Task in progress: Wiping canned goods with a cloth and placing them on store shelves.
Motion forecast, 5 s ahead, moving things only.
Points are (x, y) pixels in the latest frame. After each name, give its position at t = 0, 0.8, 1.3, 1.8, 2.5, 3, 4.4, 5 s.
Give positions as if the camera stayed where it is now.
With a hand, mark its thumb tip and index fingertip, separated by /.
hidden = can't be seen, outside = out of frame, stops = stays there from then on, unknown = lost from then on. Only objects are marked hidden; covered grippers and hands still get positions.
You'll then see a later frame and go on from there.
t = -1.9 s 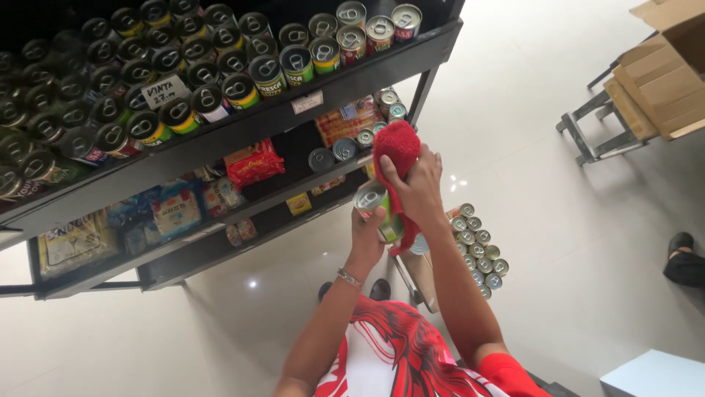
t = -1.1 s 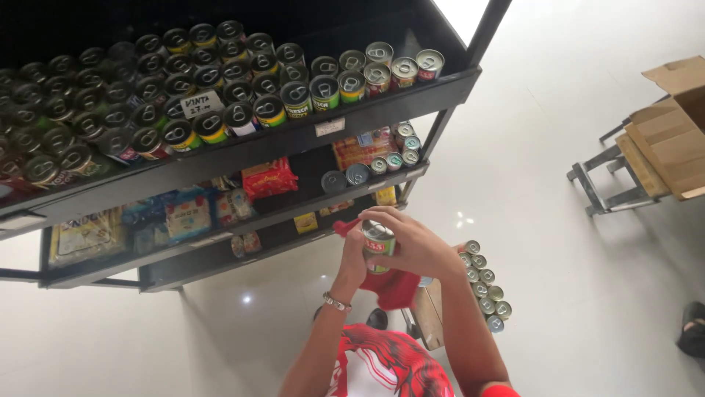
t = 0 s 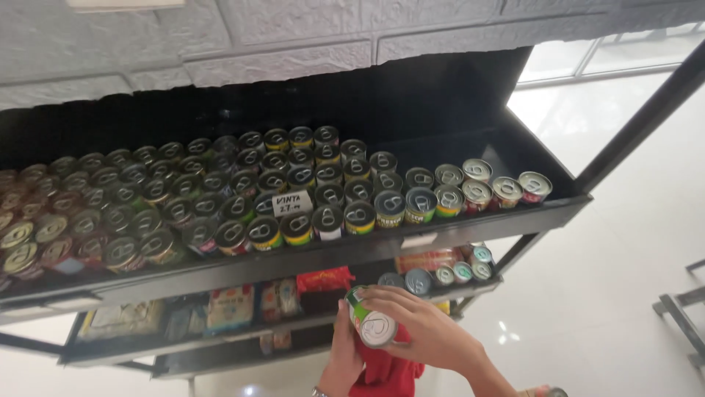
red cloth: (386, 369) (374, 267) (349, 258) (346, 260) (354, 266) (534, 381) outside outside
green 555 can: (372, 318) (384, 244) (355, 111) (356, 114) (352, 132) hidden hidden hidden
left hand: (339, 303)/(368, 292) (364, 265)/(352, 240) (328, 231)/(326, 224) (324, 218)/(324, 211) (341, 223)/(343, 217) (560, 313)/(565, 312) outside outside
right hand: (381, 349)/(364, 300) (389, 268)/(403, 232) (349, 123)/(360, 91) (347, 116)/(366, 104) (353, 151)/(355, 130) (551, 391)/(519, 347) outside outside

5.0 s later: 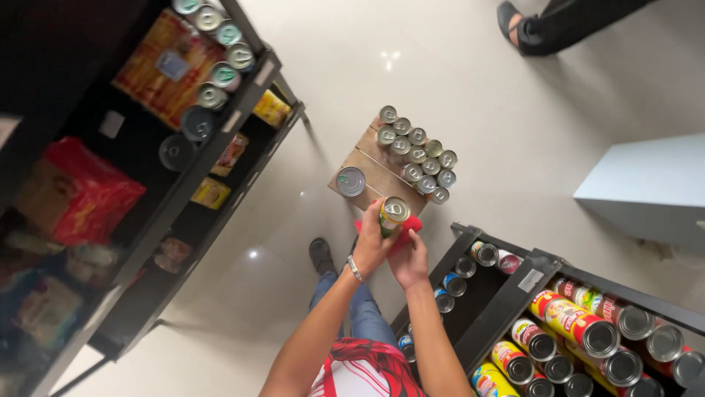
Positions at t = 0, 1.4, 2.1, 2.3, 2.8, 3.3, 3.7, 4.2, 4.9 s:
red cloth: (407, 229) outside outside outside outside (229, 396) outside (146, 377) (49, 305)
yellow-green Fresca can: (392, 216) outside outside outside outside outside outside (18, 380) outside
left hand: (401, 228)/(385, 198) outside outside outside outside outside outside (6, 387)/(58, 297) outside
right hand: (411, 230)/(396, 217) outside outside outside outside (200, 389)/(181, 364) outside outside outside

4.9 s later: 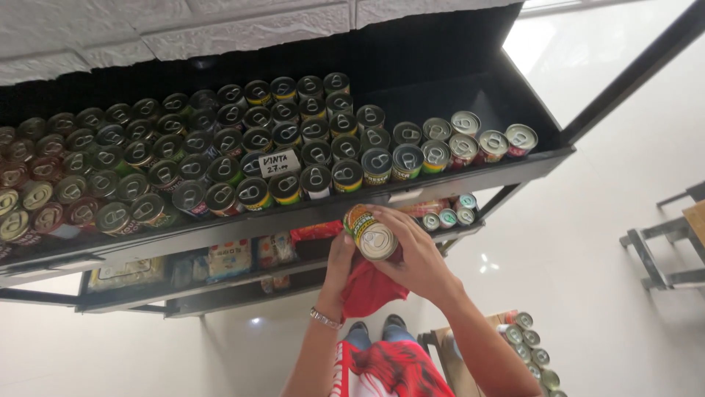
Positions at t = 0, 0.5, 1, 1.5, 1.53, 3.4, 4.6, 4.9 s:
red cloth: (371, 290) (375, 260) (372, 208) (371, 188) (372, 189) outside outside outside
yellow-green Fresca can: (370, 233) (373, 218) (381, 178) (360, 54) (360, 59) hidden hidden hidden
left hand: (346, 235)/(367, 224) (352, 224)/(364, 208) (371, 204)/(374, 185) (355, 190)/(355, 167) (357, 191)/(356, 168) (493, 363)/(482, 361) outside outside
right hand: (372, 258)/(376, 212) (371, 236)/(384, 206) (380, 196)/(399, 161) (353, 60)/(366, 33) (352, 61)/(366, 36) outside outside outside

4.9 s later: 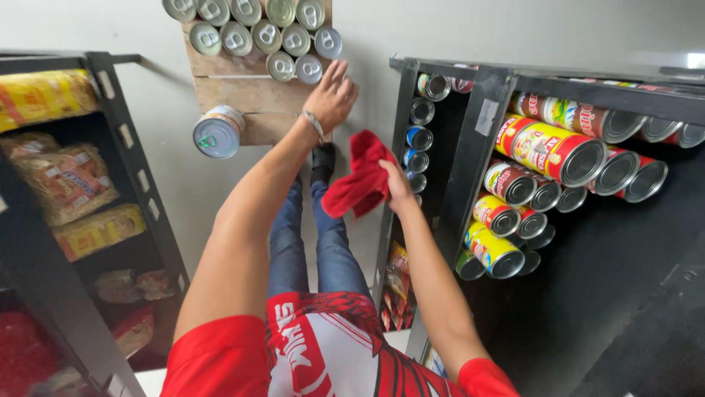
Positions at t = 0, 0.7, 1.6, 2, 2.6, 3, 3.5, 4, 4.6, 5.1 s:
red cloth: (359, 176) (348, 234) outside outside outside outside outside outside outside outside
white and orange 555 can: hidden (305, 200) outside outside outside outside outside outside outside outside
left hand: (348, 102)/(353, 84) (316, 208)/(276, 163) outside outside outside outside outside outside outside outside
right hand: (382, 160)/(374, 149) (372, 213)/(360, 185) outside outside outside outside outside outside outside unknown

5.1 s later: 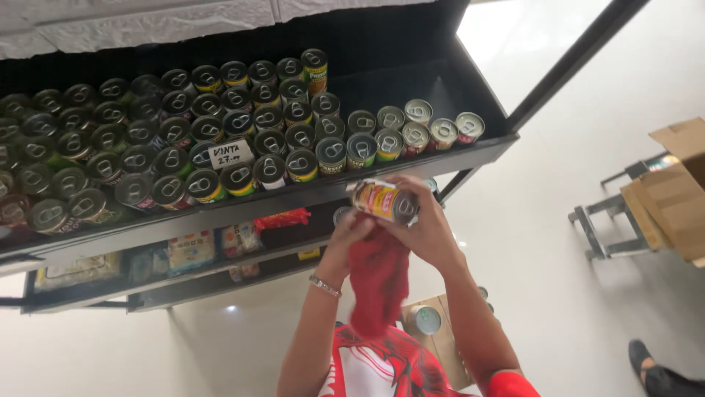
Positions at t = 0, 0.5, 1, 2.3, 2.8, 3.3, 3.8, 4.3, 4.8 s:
red cloth: (378, 276) (359, 267) (336, 212) (331, 192) (335, 198) (467, 285) (484, 387) outside (493, 371)
white and orange 555 can: (384, 201) (358, 226) (359, 195) (314, 63) hidden hidden hidden hidden hidden
blue 555 tuna can: hidden hidden hidden hidden hidden hidden (512, 340) (495, 342) (507, 355)
left hand: (362, 217)/(374, 204) (332, 226)/(351, 215) (348, 210)/(341, 180) (313, 158)/(303, 153) (320, 177)/(310, 170) (487, 263)/(491, 250) (479, 348)/(486, 334) (487, 351)/(492, 330) (505, 373)/(503, 343)
right hand: (378, 221)/(400, 186) (368, 251)/(360, 215) (362, 217)/(381, 181) (309, 77)/(321, 54) (332, 114)/(326, 84) (457, 290)/(463, 269) (492, 385)/(499, 385) outside (505, 380)/(493, 364)

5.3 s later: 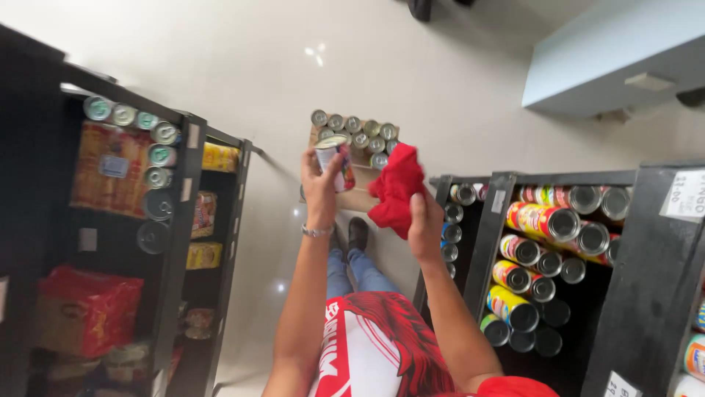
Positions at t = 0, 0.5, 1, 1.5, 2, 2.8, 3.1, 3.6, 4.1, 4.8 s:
red cloth: (398, 190) (280, 174) (208, 314) outside (202, 329) (207, 254) (204, 258) (240, 337) (186, 373) (117, 277)
blue 555 tuna can: (335, 163) (301, 241) (192, 299) (169, 360) (151, 349) (154, 352) (165, 341) (155, 344) outside (43, 348)
left hand: (337, 156)/(326, 148) (275, 259)/(290, 215) (195, 307)/(194, 286) (144, 374)/(149, 333) (133, 387)/(114, 315) outside/(128, 339) (202, 353)/(130, 320) (211, 322)/(135, 309) (150, 390)/(74, 357) unknown
right hand: (417, 196)/(405, 176) (330, 173)/(305, 175) (215, 324)/(203, 275) outside (201, 322)/(173, 283) (222, 254)/(184, 248) (151, 229)/(142, 230) (165, 393)/(61, 377) outside (69, 343)/(11, 333)

